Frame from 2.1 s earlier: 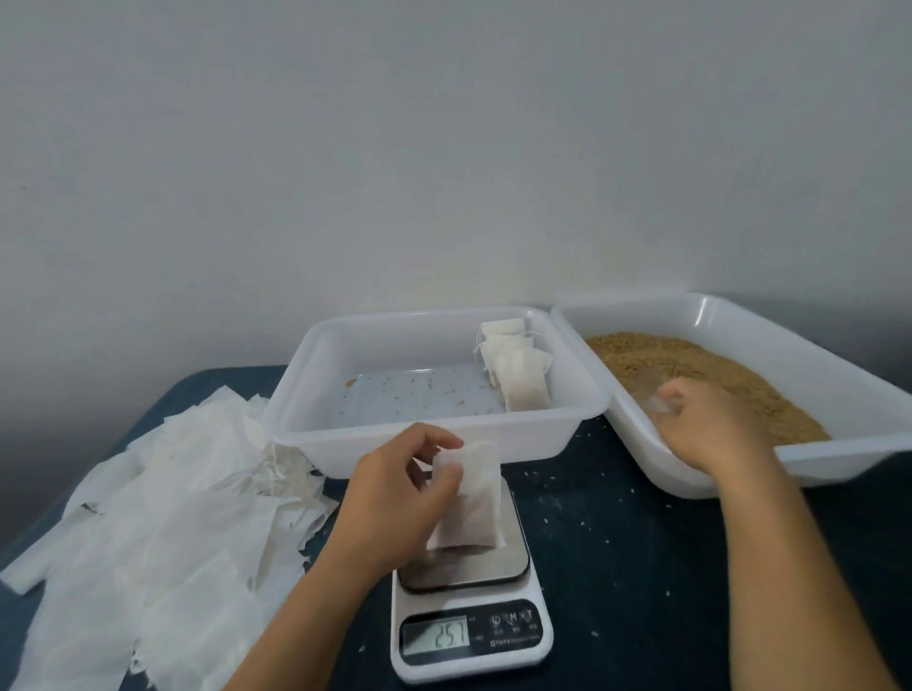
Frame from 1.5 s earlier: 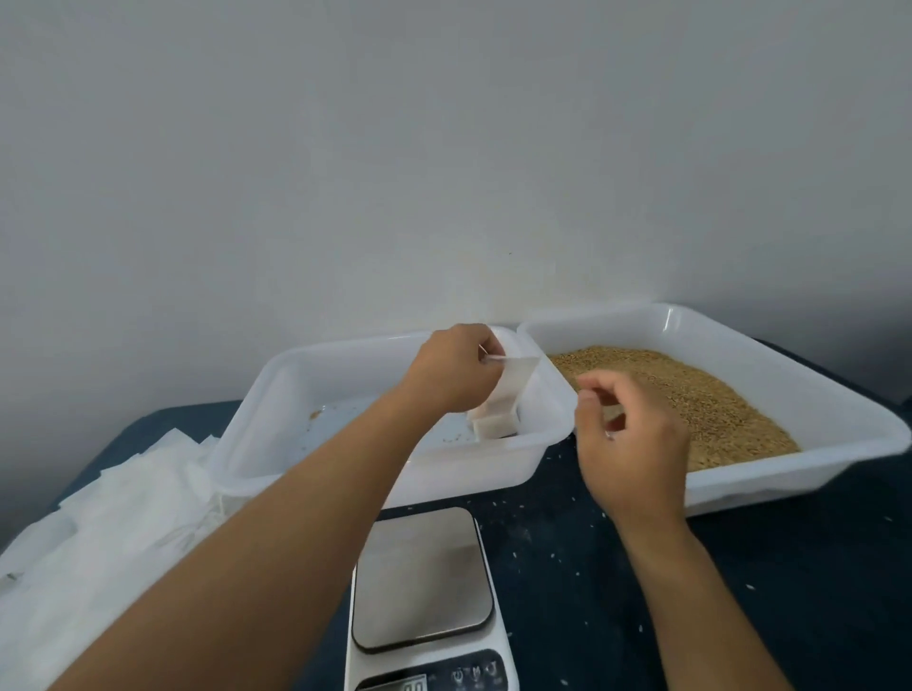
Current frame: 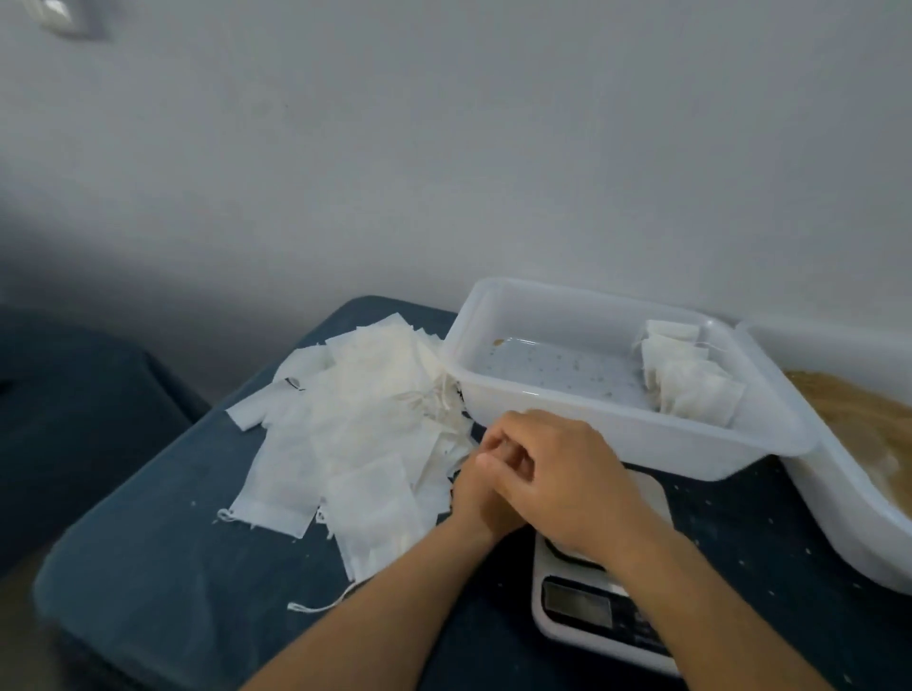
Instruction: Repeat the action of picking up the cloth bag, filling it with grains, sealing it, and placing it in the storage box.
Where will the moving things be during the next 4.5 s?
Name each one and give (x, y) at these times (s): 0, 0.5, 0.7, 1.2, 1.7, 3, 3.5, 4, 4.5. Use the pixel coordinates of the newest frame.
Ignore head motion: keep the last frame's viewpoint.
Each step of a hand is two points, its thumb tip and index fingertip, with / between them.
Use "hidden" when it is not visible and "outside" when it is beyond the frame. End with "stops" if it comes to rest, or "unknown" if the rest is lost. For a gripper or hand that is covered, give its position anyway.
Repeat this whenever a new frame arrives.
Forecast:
white cloth drawstring bag: (373, 516) (369, 529) (369, 482) (605, 445) (597, 440) (593, 466) (613, 503) (643, 483) (633, 490)
right hand: (477, 455)/(483, 447) (391, 486)/(403, 487) (394, 439)/(410, 450) (637, 442)/(641, 430) (573, 492)/(590, 468) (585, 497)/(589, 481) (603, 489)/(595, 477) (647, 443)/(638, 450) (640, 483)/(640, 514)

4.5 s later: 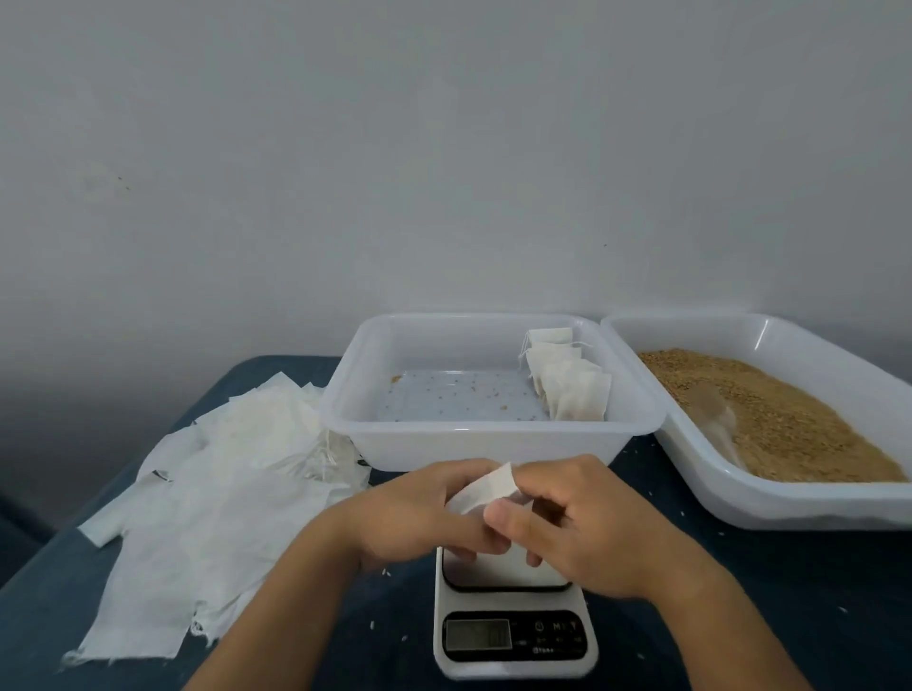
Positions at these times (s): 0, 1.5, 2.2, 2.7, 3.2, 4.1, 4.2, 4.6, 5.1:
white cloth drawstring bag: (482, 513) (585, 493) (546, 485) (500, 476) (451, 491) (461, 499) (461, 499) (459, 496) (461, 492)
clear plastic scoop: (714, 419) (732, 407) (717, 389) (720, 318) (561, 445) (533, 462) (534, 460) (527, 452) (507, 441)
left hand: (510, 537)/(531, 511) (633, 526)/(620, 483) (594, 503)/(577, 472) (546, 489)/(530, 453) (483, 506)/(470, 482) (487, 517)/(471, 493) (488, 516)/(472, 494) (491, 513)/(472, 499) (488, 512)/(475, 492)
right hand: (491, 503)/(507, 530) (738, 405)/(757, 434) (745, 389)/(741, 395) (749, 335)/(737, 349) (632, 425)/(617, 435) (593, 424)/(588, 429) (591, 420)/(585, 424) (579, 408)/(576, 414) (552, 400)/(545, 400)

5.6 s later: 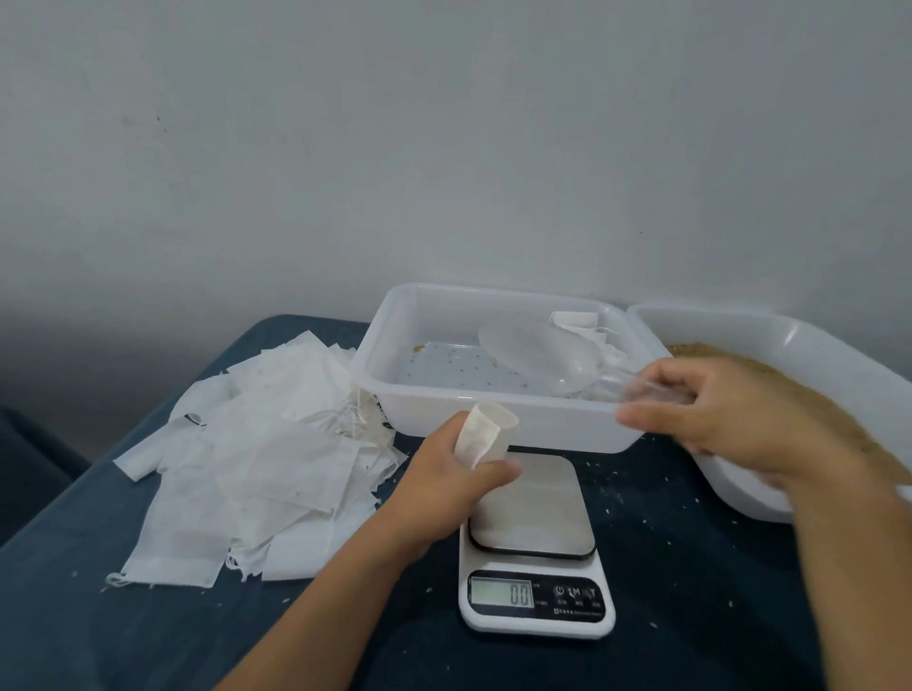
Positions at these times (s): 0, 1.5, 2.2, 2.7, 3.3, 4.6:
white cloth drawstring bag: (482, 445) (525, 424) (549, 411) (651, 383) (708, 363) (722, 373)
clear plastic scoop: (553, 359) (563, 304) (752, 390) (748, 404) (744, 421) (744, 421)
left hand: (519, 464)/(507, 439) (534, 456)/(524, 431) (556, 441)/(562, 425) (658, 404)/(656, 389) (718, 381)/(710, 378) (733, 395)/(723, 377)
right hand: (622, 420)/(625, 407) (545, 418)/(590, 435) (778, 423)/(788, 422) (728, 344)/(711, 342) (755, 358)/(739, 389) (776, 353)/(763, 359)

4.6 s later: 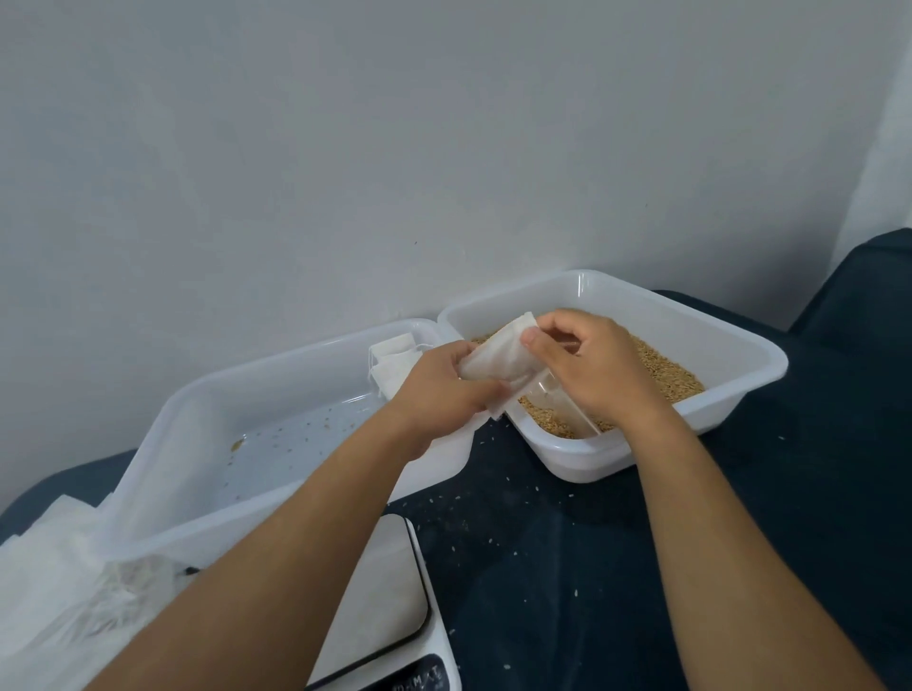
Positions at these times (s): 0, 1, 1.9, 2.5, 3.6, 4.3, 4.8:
white cloth drawstring bag: (500, 365) (356, 457) (338, 487) (354, 567) (375, 550) (375, 553) (352, 476)
left hand: (510, 386)/(501, 370) (322, 442)/(333, 431) (305, 488)/(324, 472) (322, 576)/(318, 558) (257, 561)/(265, 572) (267, 551)/(268, 570) (330, 511)/(342, 474)
right hand: (527, 333)/(522, 341) (374, 418)/(371, 414) (346, 481)/(345, 481) (351, 562)/(347, 532) (437, 494)/(432, 513) (338, 524)/(348, 532) (307, 439)/(314, 441)

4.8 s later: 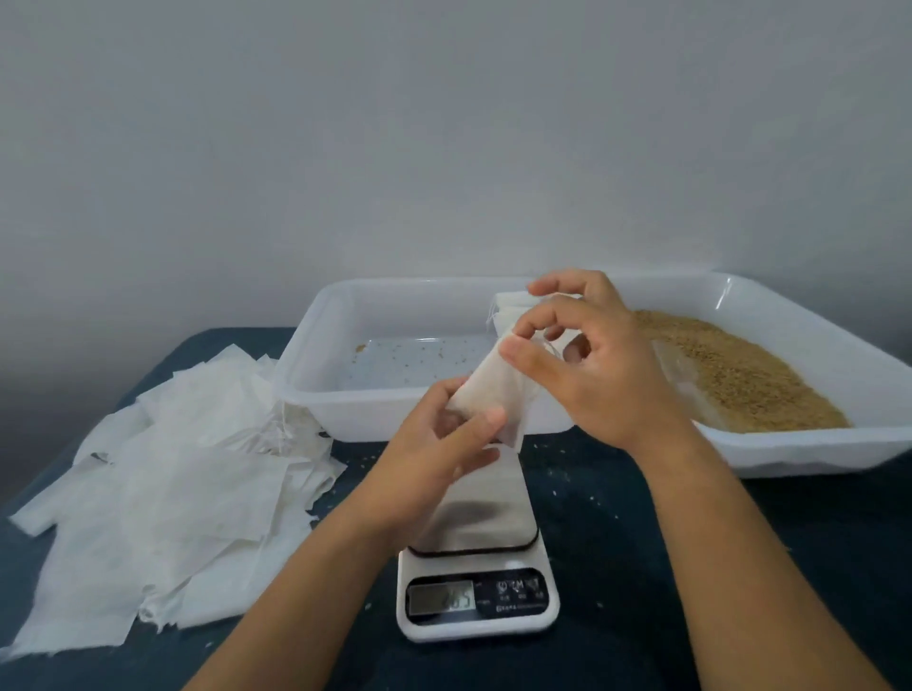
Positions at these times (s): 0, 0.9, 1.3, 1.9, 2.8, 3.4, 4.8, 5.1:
white cloth drawstring bag: (497, 395) (633, 327) (647, 325) (647, 328) (598, 343) (458, 411) (466, 470) (466, 470)
left hand: (501, 410)/(493, 389) (648, 343)/(628, 329) (651, 340)/(641, 322) (646, 343)/(638, 325) (620, 369)/(604, 334) (440, 395)/(442, 402) (409, 450)/(414, 433) (383, 454)/(390, 446)
right hand: (501, 342)/(511, 345) (666, 305)/(664, 337) (703, 299)/(691, 330) (704, 300)/(692, 341) (611, 301)/(611, 301) (466, 409)/(468, 392) (521, 428)/(514, 419) (528, 436)/(525, 446)

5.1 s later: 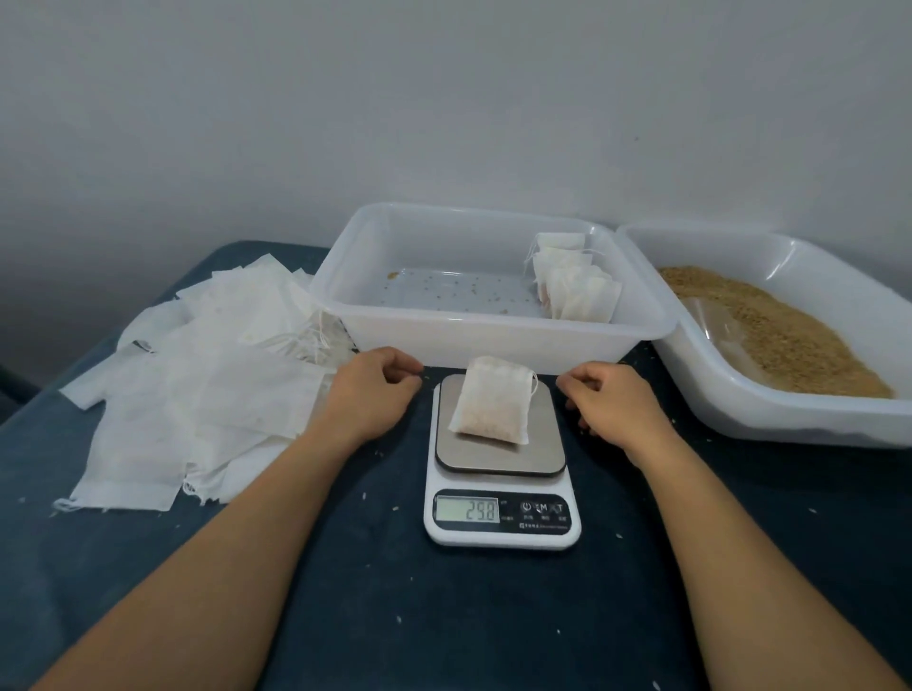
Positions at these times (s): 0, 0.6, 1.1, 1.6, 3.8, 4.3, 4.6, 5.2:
white cloth drawstring bag: (494, 400) (494, 400) (493, 401) (559, 254) (585, 301) stops
white cloth drawstring bag: (259, 392) (259, 392) (259, 392) (259, 392) (394, 317) (462, 368) (469, 367) (482, 374)
left hand: (413, 377)/(421, 370) (419, 384)/(423, 376) (426, 382)/(426, 377) (428, 381)/(427, 377) (435, 343)/(436, 350) (398, 326)/(380, 375) (514, 400)/(502, 384) (500, 389)/(491, 387)
right hand: (560, 376)/(556, 386) (554, 367)/(550, 386) (515, 376)/(522, 380) (587, 199)/(591, 214) (431, 343)/(442, 336) (501, 361)/(498, 347) (495, 360)/(488, 344) (498, 356)/(489, 340)

